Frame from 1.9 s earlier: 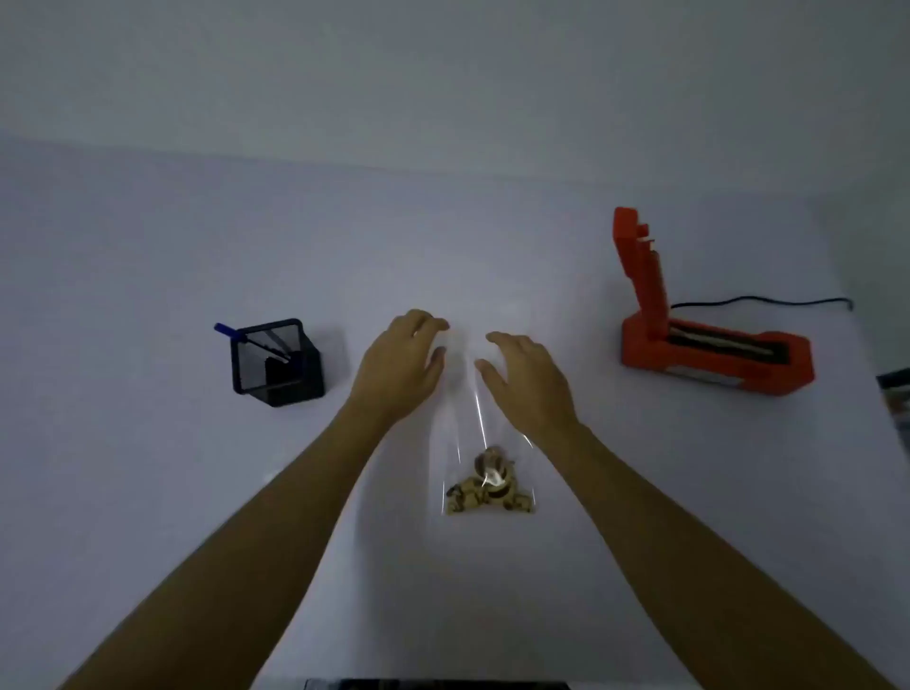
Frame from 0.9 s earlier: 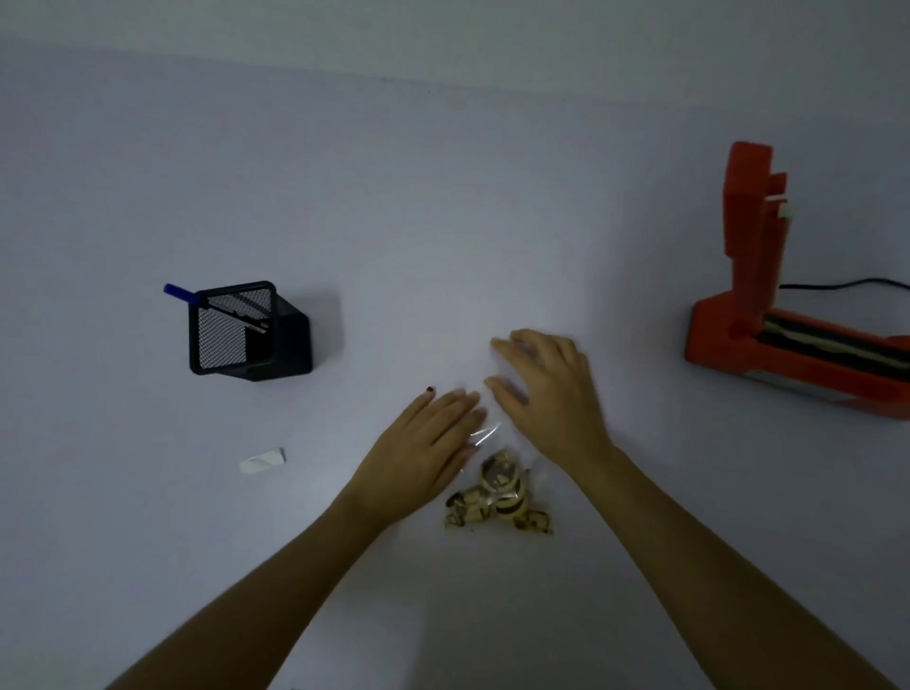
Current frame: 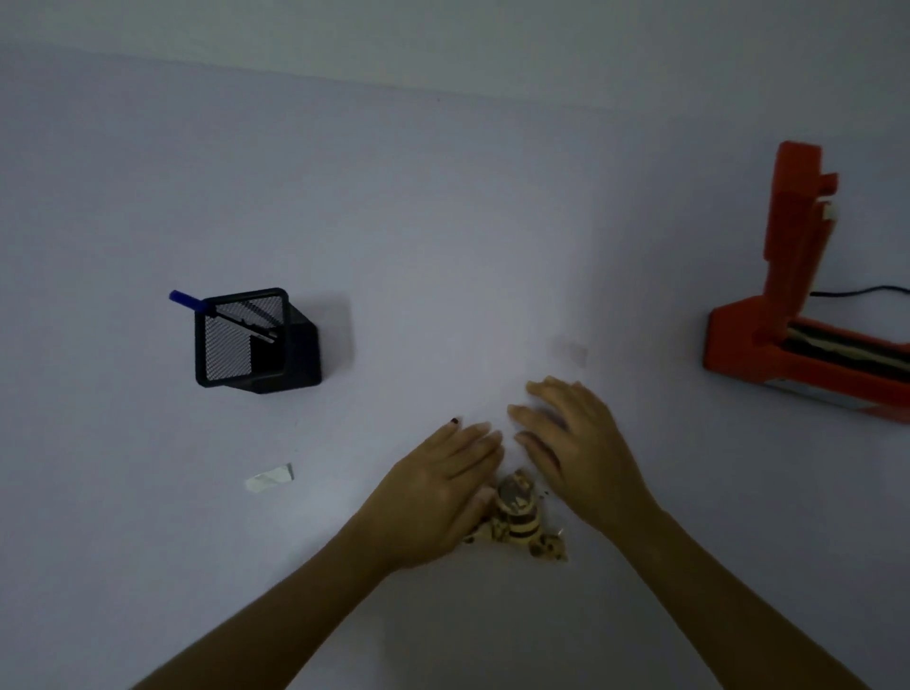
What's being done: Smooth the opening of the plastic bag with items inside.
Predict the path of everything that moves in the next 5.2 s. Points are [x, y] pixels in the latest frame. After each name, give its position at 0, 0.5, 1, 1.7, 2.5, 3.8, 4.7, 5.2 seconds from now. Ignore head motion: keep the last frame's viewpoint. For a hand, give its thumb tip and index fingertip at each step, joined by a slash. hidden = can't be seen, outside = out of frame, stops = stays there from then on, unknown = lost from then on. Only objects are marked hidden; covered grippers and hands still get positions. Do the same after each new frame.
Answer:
clear plastic bag with items: [520, 455] [523, 452] [524, 425] [523, 432] [523, 429] stops
left hand: [491, 483]/[500, 447] [486, 506]/[494, 453] [491, 501]/[496, 448] [489, 498]/[493, 444] [487, 495]/[490, 444] [524, 502]/[533, 454] [523, 505]/[532, 453] [520, 509]/[532, 453]
right hand: [528, 427]/[521, 406] [538, 399]/[487, 386] [541, 346]/[494, 325] [500, 406]/[476, 360] [509, 386]/[484, 333] [532, 416]/[528, 328] [533, 336]/[531, 289] [526, 290]/[528, 249]

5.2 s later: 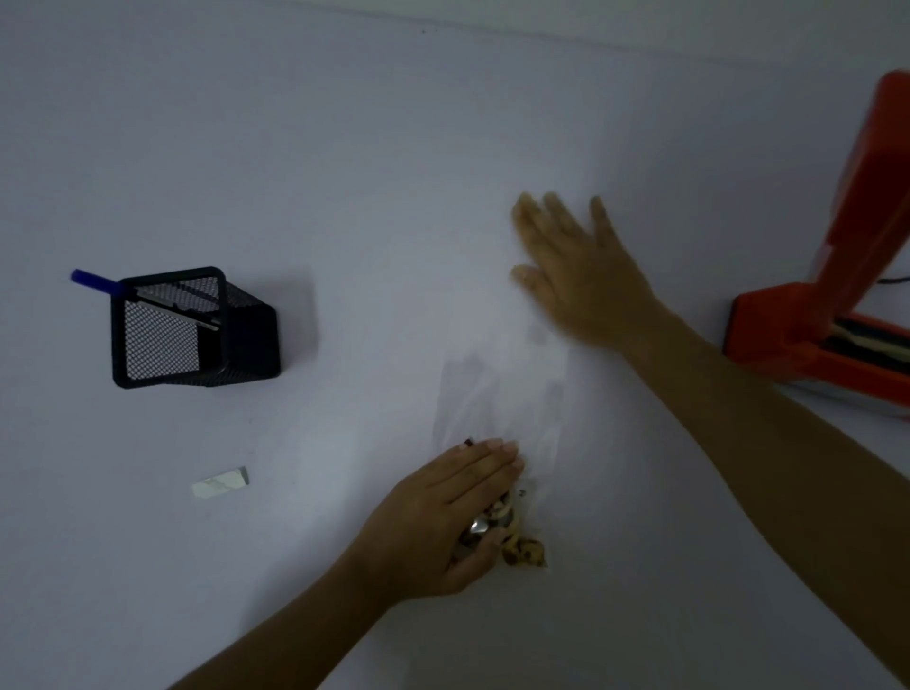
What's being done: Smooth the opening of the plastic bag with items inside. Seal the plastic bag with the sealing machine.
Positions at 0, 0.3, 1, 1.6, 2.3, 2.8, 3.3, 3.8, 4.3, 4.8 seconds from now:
clear plastic bag with items: [503, 424] [494, 423] [489, 427] [500, 421] [498, 420] [492, 401] [519, 426] [699, 515] [858, 552] [881, 513]
left hand: [499, 523]/[515, 459] [500, 524]/[513, 460] [501, 526]/[516, 464] [501, 524]/[517, 465] [502, 523]/[514, 462] [501, 520]/[510, 452] [492, 455]/[496, 452] [665, 541]/[668, 553] [816, 532]/[806, 548] [840, 423]/[836, 444]
right hand: [516, 270]/[521, 220] [492, 385]/[485, 321] [489, 376]/[495, 316] [497, 298]/[505, 240] [568, 313]/[597, 283] [511, 441]/[513, 439] [543, 461]/[532, 450] [707, 571]/[698, 546] outside/[876, 554] outside/[900, 498]

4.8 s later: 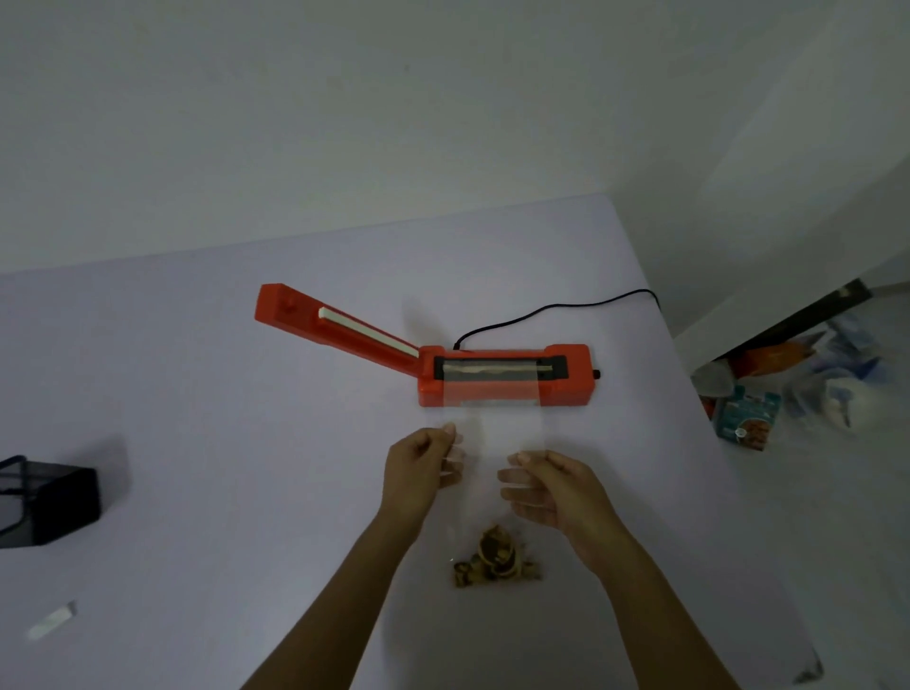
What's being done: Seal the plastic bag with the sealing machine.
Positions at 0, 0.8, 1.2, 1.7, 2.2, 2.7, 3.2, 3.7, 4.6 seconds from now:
red sealing machine: [483, 371] [484, 368] [482, 366] [490, 363] [503, 354] [510, 363] [509, 370] [508, 372] [499, 376]
left hand: [449, 428]/[462, 441] [381, 357]/[361, 301] [383, 345]/[385, 308] [452, 347]/[455, 298] [482, 356]/[485, 318] [485, 365]/[496, 322] [490, 366]/[500, 335] [490, 367]/[503, 330] [446, 415]/[446, 426]
right hand: [520, 458]/[509, 462] [534, 428]/[521, 440] [531, 423]/[518, 438] [528, 423]/[518, 436] [525, 424]/[516, 436] [528, 420]/[519, 433] [528, 419]/[519, 431] [611, 343]/[614, 350] [571, 333]/[568, 363]

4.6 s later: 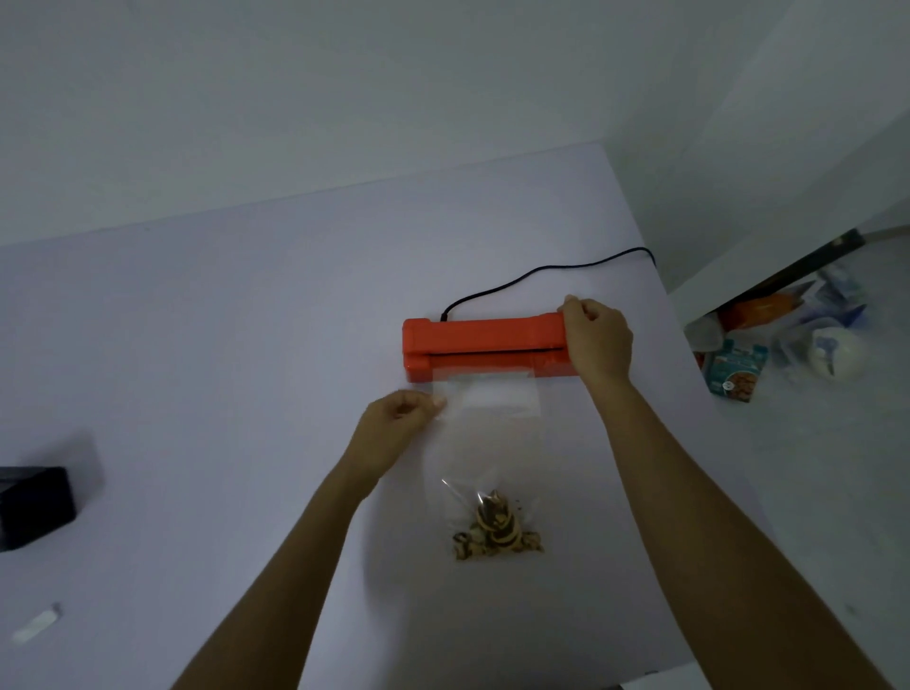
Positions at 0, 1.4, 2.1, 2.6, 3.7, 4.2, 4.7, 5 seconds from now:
clear plastic bag with items: [489, 457] [492, 457] [492, 458] [490, 458] [493, 453] [489, 444] [497, 406] [492, 416]
left hand: [441, 395]/[441, 407] [461, 428]/[465, 431] [461, 429]/[463, 434] [426, 375]/[401, 366] [405, 337]/[389, 303] [430, 365]/[414, 306] [428, 362]/[419, 313] [431, 363]/[422, 314]
right hand: [572, 300]/[568, 332] [572, 305]/[561, 321] [572, 304]/[568, 326] [593, 262]/[574, 293] [500, 405]/[500, 406] [492, 416]/[485, 404] [499, 402]/[487, 397] [501, 401]/[488, 395]

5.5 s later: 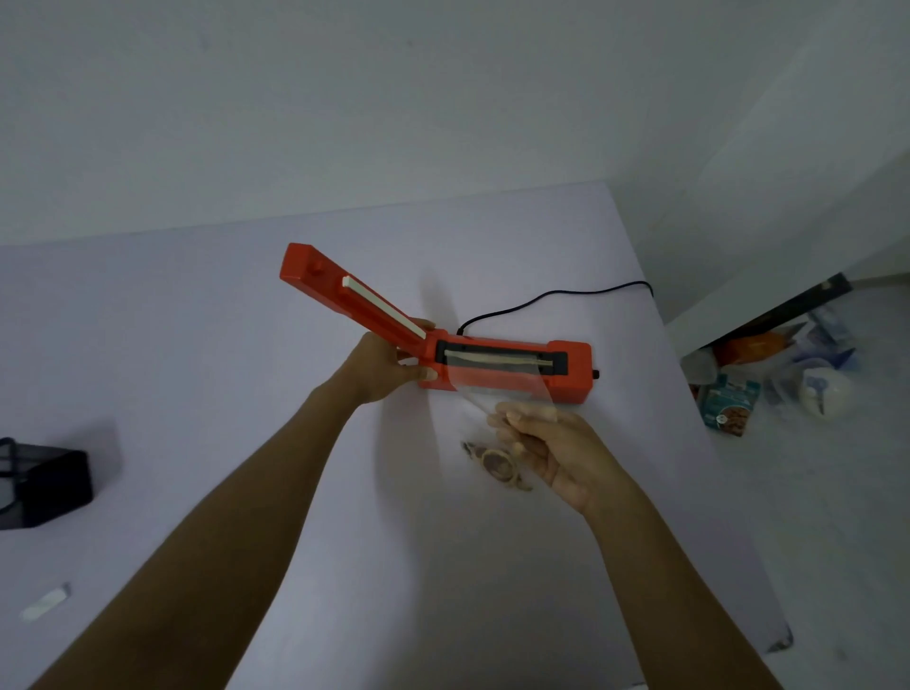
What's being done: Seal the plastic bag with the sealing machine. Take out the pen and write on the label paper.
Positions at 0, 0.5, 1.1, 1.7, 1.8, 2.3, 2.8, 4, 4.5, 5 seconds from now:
clear plastic bag with items: [499, 423] [517, 443] [434, 465] [200, 563] [190, 567] [148, 570] [129, 584] outside stops
left hand: [434, 371]/[432, 328] [437, 369]/[431, 327] [404, 521]/[432, 508] [263, 591]/[258, 590] [255, 594]/[244, 595] [229, 552]/[224, 572] [230, 526]/[222, 563] [90, 525]/[92, 541] outside outside
right hand: [510, 416]/[497, 410] [525, 452]/[512, 442] [453, 447]/[445, 433] [278, 481]/[291, 464] [270, 479]/[287, 463] [303, 498]/[308, 491] [293, 496]/[311, 482] [202, 459]/[221, 462] outside outside

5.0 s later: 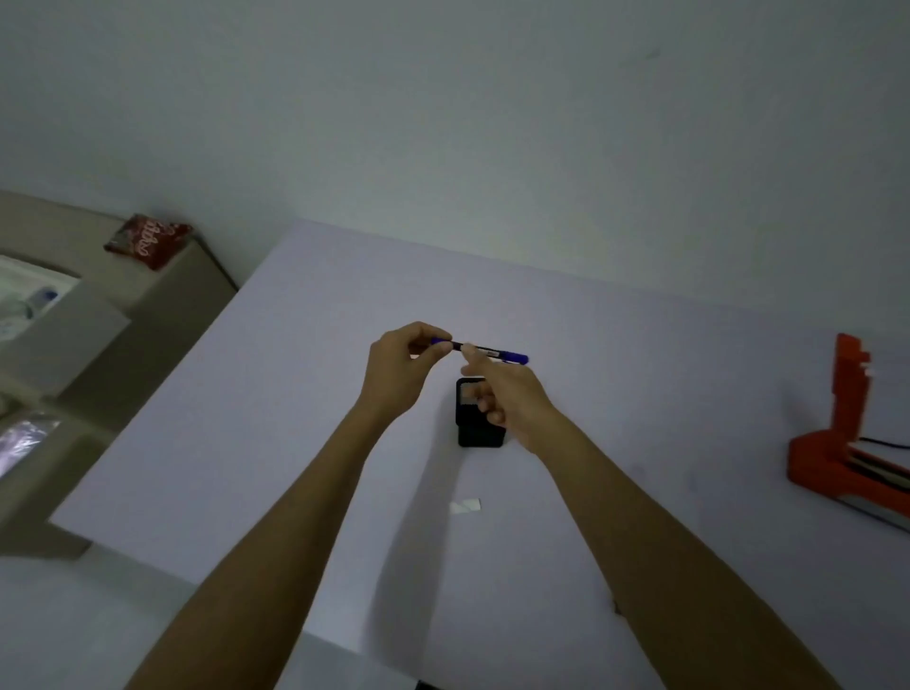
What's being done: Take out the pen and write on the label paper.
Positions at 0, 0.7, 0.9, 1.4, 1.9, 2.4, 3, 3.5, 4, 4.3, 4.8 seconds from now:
blue marker pen: [482, 351] [704, 195] [612, 244] [550, 396] [557, 402] [557, 419] [557, 440] [550, 459] [486, 500] [480, 511] [475, 507]
small blue pen cap: [438, 341] [416, 375] [409, 385] [425, 442] stops
small white label paper: [465, 506] [465, 506] [465, 506] [465, 506] hidden hidden hidden [486, 489] [472, 491] [463, 492] [449, 493]
left hand: [445, 340]/[448, 339] [400, 338]/[407, 367] [414, 388]/[412, 391] [425, 444]/[423, 440] [485, 479]/[459, 490] [469, 495]/[462, 495] [486, 507]/[475, 505] [476, 486]/[470, 488] [468, 479]/[459, 499] [458, 489]/[451, 495] [442, 527]/[448, 501]
right hand: [467, 348]/[463, 379] [637, 163]/[661, 208] [549, 218]/[558, 260] [495, 388]/[492, 396] [502, 394]/[500, 398] [504, 412]/[498, 415] [507, 432]/[499, 435] [510, 441]/[500, 450] [467, 491]/[475, 493] [463, 497]/[467, 494] [456, 487]/[461, 486]

